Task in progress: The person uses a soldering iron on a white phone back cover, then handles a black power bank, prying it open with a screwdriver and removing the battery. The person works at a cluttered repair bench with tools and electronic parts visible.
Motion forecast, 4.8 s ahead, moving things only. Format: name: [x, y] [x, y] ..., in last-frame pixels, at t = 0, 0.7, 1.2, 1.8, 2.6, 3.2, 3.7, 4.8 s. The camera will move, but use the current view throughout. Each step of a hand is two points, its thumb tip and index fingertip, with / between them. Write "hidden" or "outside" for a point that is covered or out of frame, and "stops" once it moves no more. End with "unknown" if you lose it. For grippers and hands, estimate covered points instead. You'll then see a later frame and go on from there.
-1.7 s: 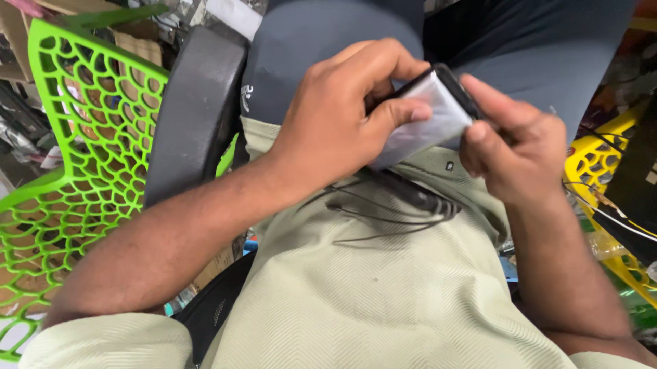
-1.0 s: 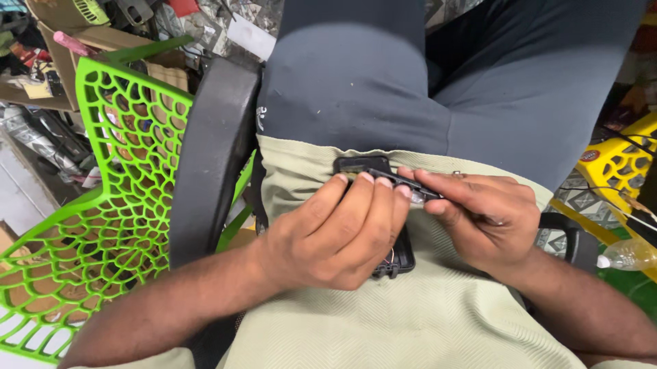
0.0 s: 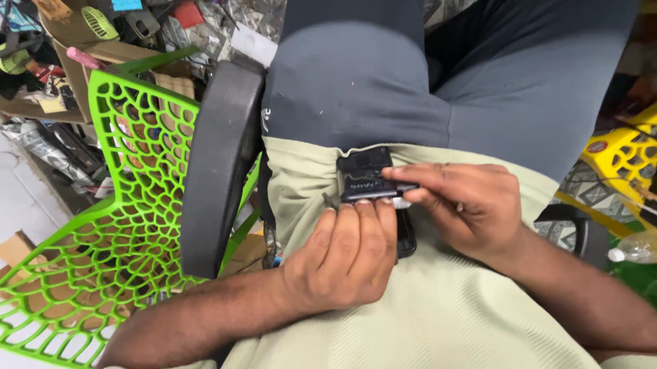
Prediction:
silver battery on black power bank cover: [375, 189] [374, 178] [395, 131] [383, 107] [432, 100] [547, 50] [555, 49] [521, 55]
black power bank casing with red wires: [378, 205] [367, 210] [357, 205] [356, 208] [388, 258] [379, 262] [377, 255] [384, 246]
yellow-handled screwdriver: [459, 206] [441, 203] [450, 93] [438, 96] [505, 104] [528, 131] [537, 137] [522, 133]
left hand: [380, 222]/[375, 195] [399, 236]/[367, 221] [389, 266]/[358, 233] [393, 244]/[342, 229] [413, 287]/[344, 356] [386, 321]/[392, 339] [408, 306]/[371, 329] [448, 274]/[344, 268]
right hand: [405, 194]/[399, 174] [414, 191]/[401, 163] [442, 93]/[414, 92] [388, 101]/[393, 89] [468, 90]/[453, 88] outside/[544, 38] [595, 3]/[546, 26] [551, 20]/[510, 49]

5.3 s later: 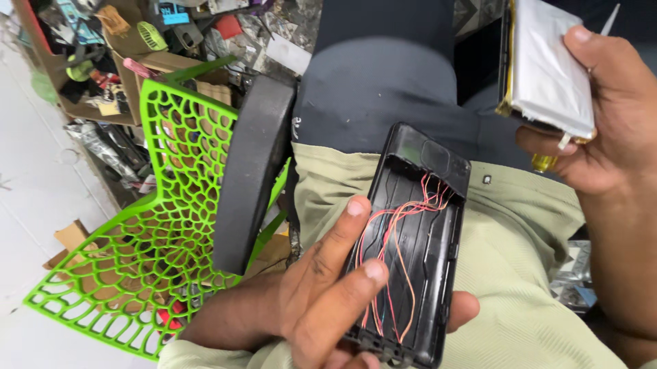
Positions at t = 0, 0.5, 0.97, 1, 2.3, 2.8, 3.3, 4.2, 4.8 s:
silver battery on black power bank cover: [547, 70] [571, 91] [577, 82] [574, 82] [550, 112] [527, 114] [483, 88] [393, 85] [447, 145]
black power bank casing with red wires: [409, 246] [416, 222] [361, 205] [356, 195] [370, 132] [370, 148] [313, 174] stops
yellow-handled screwdriver: [554, 144] [603, 98] outside outside hidden [590, 140] [552, 122] [530, 146] [540, 193]
left hand: [449, 295]/[359, 347] [409, 295]/[297, 240] [359, 264]/[277, 206] [358, 257]/[280, 204] [342, 202]/[358, 152] [354, 207]/[371, 166] [482, 160]/[464, 53] [313, 29]/[433, 42] [443, 239]/[465, 110]
right hand: [585, 40]/[538, 59] [575, 97]/[541, 85] [614, 96]/[562, 63] [616, 96]/[560, 61] [510, 129]/[563, 75] [499, 142]/[521, 84] [515, 120]/[505, 63] [443, 141]/[477, 91] [451, 171]/[465, 170]

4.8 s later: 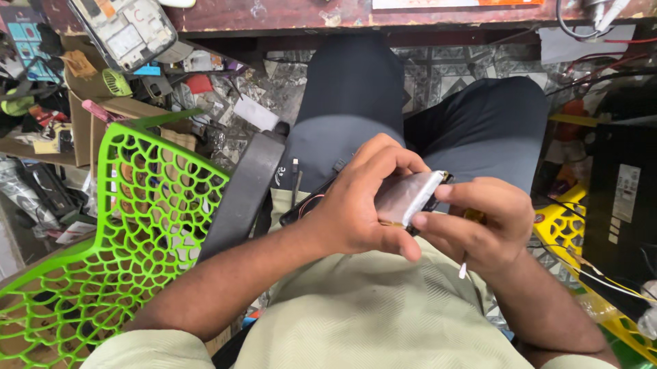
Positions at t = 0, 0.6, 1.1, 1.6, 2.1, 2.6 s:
silver battery on black power bank cover: [409, 199] [414, 205] [423, 196] [427, 198] [404, 272] [405, 284]
yellow-handled screwdriver: [470, 234] [464, 254] [499, 220] [475, 243] [454, 263] hidden
left hand: [413, 265]/[418, 175] [395, 218]/[419, 171] [424, 192]/[426, 168] [412, 220]/[434, 168] [411, 295]/[413, 247] [426, 306]/[418, 260]
right hand: [410, 219]/[422, 217] [424, 227]/[443, 223] [437, 185]/[483, 196] [428, 184]/[475, 171] [409, 276]/[433, 251] [415, 302]/[435, 266]

